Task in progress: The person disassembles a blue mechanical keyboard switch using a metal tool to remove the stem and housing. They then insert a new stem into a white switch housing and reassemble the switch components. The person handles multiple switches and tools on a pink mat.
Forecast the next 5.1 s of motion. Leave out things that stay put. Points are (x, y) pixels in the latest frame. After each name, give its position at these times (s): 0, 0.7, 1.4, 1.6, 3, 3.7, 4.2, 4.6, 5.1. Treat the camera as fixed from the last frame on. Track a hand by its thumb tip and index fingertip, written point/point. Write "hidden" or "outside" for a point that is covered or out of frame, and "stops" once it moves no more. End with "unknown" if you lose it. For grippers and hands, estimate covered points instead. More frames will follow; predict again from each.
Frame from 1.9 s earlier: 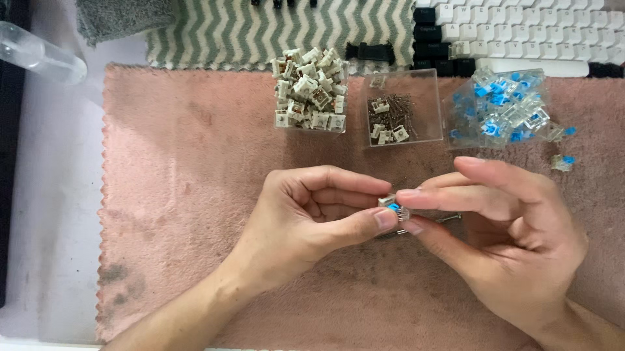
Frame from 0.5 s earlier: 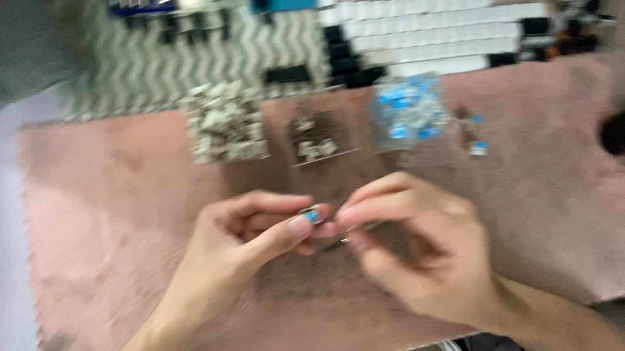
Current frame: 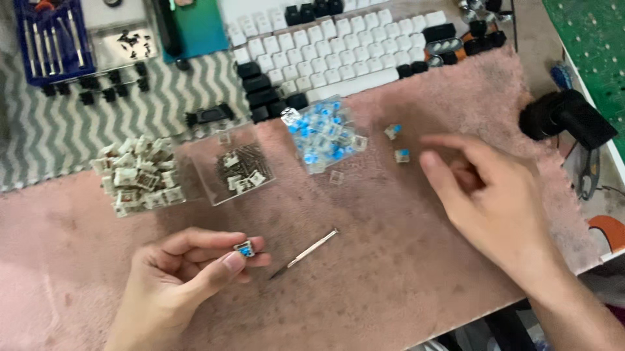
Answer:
white switch housing with blue stem: (244, 250) (241, 250) (247, 249) (249, 250) (250, 254) (252, 254) (253, 255) (247, 261) (247, 263)
clear switch top housing: hidden hidden hidden hidden hidden hidden (384, 247) (292, 266) (275, 251)
assembled blue keyboard switch: (402, 155) (402, 162) (405, 197) (445, 198) (389, 259) (395, 161) stops
left hand: (239, 260)/(245, 245) (237, 262)/(241, 245) (241, 260)/(246, 245) (243, 265)/(250, 247) (246, 269)/(253, 250) (249, 267)/(258, 249) (248, 268)/(256, 250) (243, 274)/(252, 255) (240, 277)/(253, 254)
right hand: (429, 158)/(425, 142) (407, 172)/(412, 158) (405, 207)/(411, 185) (460, 203)/(440, 230) (383, 266)/(398, 237) (440, 174)/(430, 145) (384, 259)/(368, 216) (297, 286)/(288, 259) (287, 270)/(266, 244)

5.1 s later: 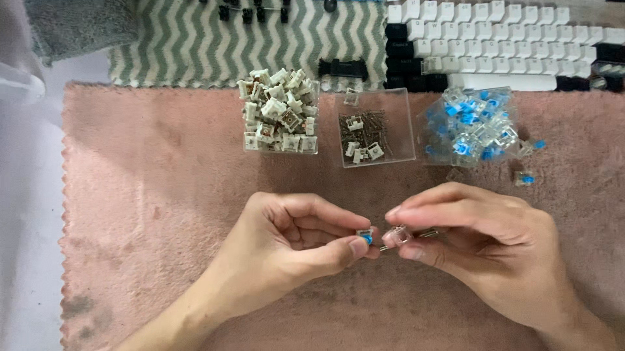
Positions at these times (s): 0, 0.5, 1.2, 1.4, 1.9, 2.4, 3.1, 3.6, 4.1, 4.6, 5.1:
white switch housing with blue stem: (365, 237) (365, 234) (380, 221) (384, 224) (380, 220) (376, 218) (371, 219) (383, 239) stops
clear switch top housing: (398, 235) (398, 236) (393, 230) (396, 232) (403, 231) (395, 224) (387, 237) (388, 242) stops
left hand: (360, 250)/(369, 229) (362, 248)/(369, 232) (373, 244)/(379, 214) (379, 247)/(383, 212) (374, 247)/(378, 196) (367, 239)/(377, 207) (365, 237)/(373, 209) (370, 254)/(375, 225) (374, 263)/(369, 234) stops
right hand: (403, 257)/(396, 225) (397, 257)/(400, 226) (401, 246)/(400, 227) (391, 245)/(403, 225) (398, 248)/(409, 224) (406, 247)/(406, 229) (408, 253)/(399, 243) (401, 246)/(407, 222) (397, 247)/(409, 223) (397, 251)/(409, 226) (402, 248)/(409, 224)

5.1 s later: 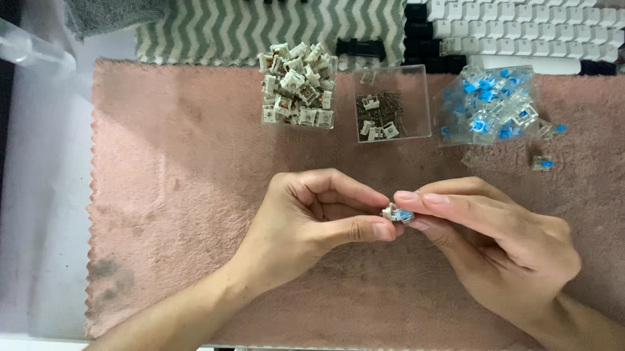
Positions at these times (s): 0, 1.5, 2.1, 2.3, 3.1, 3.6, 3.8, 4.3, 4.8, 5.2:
white switch housing with blue stem: (395, 214) (392, 215) (374, 199) (371, 213) (394, 225) (394, 217) (398, 222) (401, 217) (396, 211) (409, 232)
small metal screwdriver: (404, 225) (404, 225) (403, 227) (408, 224) (500, 240) (484, 247) (478, 250) (508, 250) (435, 213) (406, 205)
left hand: (386, 234)/(383, 208) (393, 238)/(381, 175) (370, 220)/(372, 179) (366, 232)/(379, 194) (390, 239)/(403, 212) (389, 233)/(401, 206) (393, 242)/(405, 212) (391, 234)/(407, 203) (390, 224)/(397, 154) (395, 242)/(406, 181)
right hand: (414, 223)/(423, 198) (422, 227)/(433, 200) (435, 228)/(430, 219) (437, 233)/(437, 225) (535, 242)/(539, 243) (487, 253)/(493, 262) (476, 250)/(481, 262) (512, 242)/(521, 256) (412, 216)/(404, 187) (418, 241)/(420, 205)

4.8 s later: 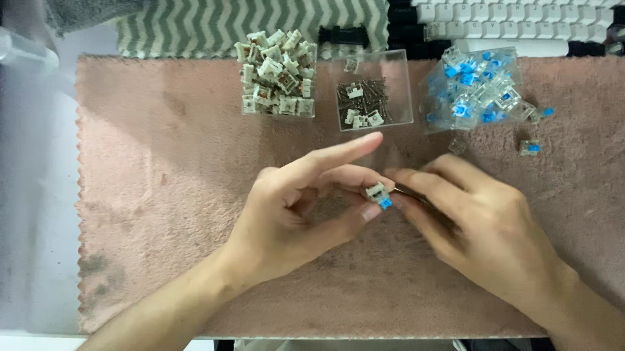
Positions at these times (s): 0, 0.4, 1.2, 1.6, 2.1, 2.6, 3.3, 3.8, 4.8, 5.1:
white switch housing with blue stem: (379, 196) (391, 217) (392, 221) (394, 229) (394, 225) (396, 233) (387, 220) (393, 219) (390, 225) (389, 215)
small metal screwdriver: (415, 196) (382, 187) (382, 187) (382, 187) (382, 187) (382, 187) (382, 187) (382, 187) (382, 187) hidden
left hand: (374, 210)/(377, 138) (377, 228)/(384, 165) (377, 229)/(390, 211) (379, 230)/(385, 218) (383, 232)/(385, 219) (373, 228)/(388, 229) (384, 241)/(380, 212) (385, 234)/(393, 202) (387, 243)/(389, 213) (392, 234)/(389, 196)
right hand: (398, 203)/(389, 173) (402, 226)/(403, 190) (409, 230)/(407, 214) (412, 228)/(399, 222) (404, 222)/(400, 215) (407, 222)/(406, 223) (396, 227)/(393, 204) (413, 229)/(407, 209) (407, 227)/(409, 220) (406, 220)/(397, 201)

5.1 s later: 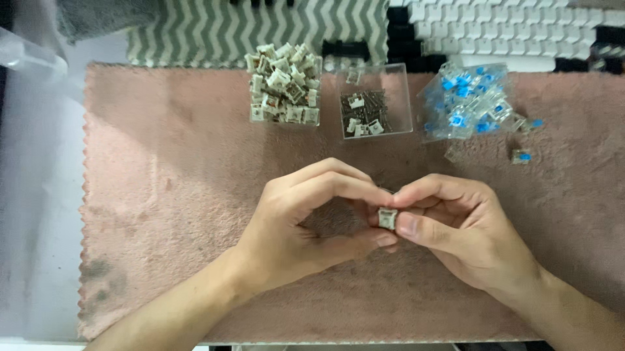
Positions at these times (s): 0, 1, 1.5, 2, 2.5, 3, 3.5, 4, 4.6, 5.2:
white switch housing with blue stem: (388, 218) (391, 245) (378, 213) (371, 219) (370, 211) (366, 207) (374, 202) (375, 209) (379, 216) (383, 220)
small metal screwdriver: hidden hidden (417, 204) (414, 204) (416, 190) (412, 183) (455, 214) (452, 228) (464, 220) (489, 269)
left hand: (391, 236)/(389, 200) (384, 260)/(392, 227) (368, 230)/(382, 204) (366, 235)/(368, 214) (366, 226)/(369, 207) (362, 219)/(364, 205) (372, 222)/(376, 195) (373, 235)/(378, 200) (382, 231)/(382, 206) (385, 238)/(384, 218)
right hand: (403, 225)/(395, 207) (390, 265)/(421, 244) (437, 220)/(439, 211) (435, 218)/(438, 210) (444, 206)/(427, 186) (443, 198)/(428, 181) (415, 213)/(408, 201) (413, 225)/(405, 220) (430, 224)/(415, 222) (439, 250)/(418, 238)

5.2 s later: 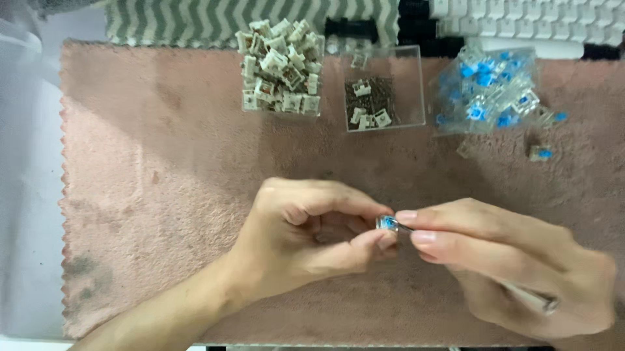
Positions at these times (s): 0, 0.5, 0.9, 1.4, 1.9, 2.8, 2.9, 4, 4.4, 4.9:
white switch housing with blue stem: (388, 223) (387, 218) (386, 215) (385, 220) (384, 219) (391, 217) (392, 219) (385, 203) (386, 209) (383, 217)
small metal screwdriver: (508, 284) (520, 243) (499, 244) (498, 239) (490, 234) (512, 233) (514, 235) (498, 222) (498, 232) (487, 233)
left hand: (390, 244)/(389, 221) (388, 240)/(393, 206) (389, 239)/(393, 204) (391, 238)/(394, 212) (388, 235)/(389, 209) (384, 236)/(397, 202) (385, 238)/(401, 204) (382, 230)/(401, 183) (381, 225)/(403, 196) (377, 218)/(402, 209)
right hand: (448, 256)/(427, 244) (487, 244)/(453, 226) (474, 249)/(455, 233) (460, 240)/(455, 230) (453, 232)/(448, 223) (485, 237)/(462, 214) (490, 241)/(473, 223) (469, 227)/(463, 211) (465, 234)/(463, 213) (453, 242)/(443, 221)

